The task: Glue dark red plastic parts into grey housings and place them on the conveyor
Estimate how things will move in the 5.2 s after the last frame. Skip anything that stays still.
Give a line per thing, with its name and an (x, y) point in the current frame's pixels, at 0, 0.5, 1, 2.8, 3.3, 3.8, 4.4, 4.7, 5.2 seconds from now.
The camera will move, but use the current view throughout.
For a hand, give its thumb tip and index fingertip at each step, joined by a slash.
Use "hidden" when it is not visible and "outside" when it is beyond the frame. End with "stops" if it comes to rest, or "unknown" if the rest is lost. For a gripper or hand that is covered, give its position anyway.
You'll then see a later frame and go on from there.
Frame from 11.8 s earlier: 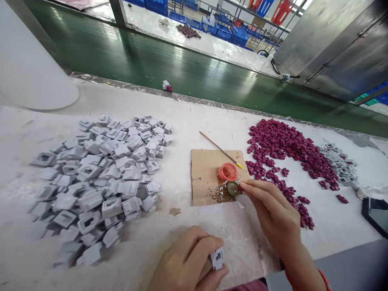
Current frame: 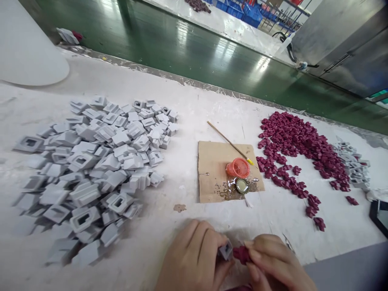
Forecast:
grey plastic housing: (226, 251) (223, 249) (239, 258) hidden hidden hidden hidden outside outside
dark red plastic part: (241, 219) (233, 245) hidden hidden hidden hidden hidden hidden hidden
bunch of dark red plastic parts: (289, 179) (289, 179) (289, 179) (289, 179) (289, 179) (274, 177) (295, 191) (291, 185) (288, 193)

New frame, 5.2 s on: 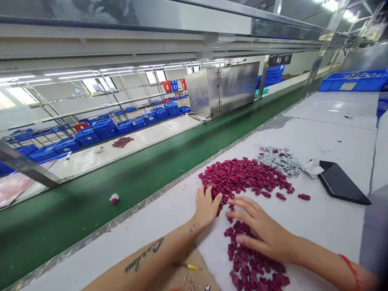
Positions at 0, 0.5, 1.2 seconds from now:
left hand: (220, 194)/(215, 186) (238, 206)/(235, 196) (248, 204)/(247, 192)
right hand: (236, 243)/(227, 222) (260, 218)/(250, 201) (263, 213)/(253, 196)

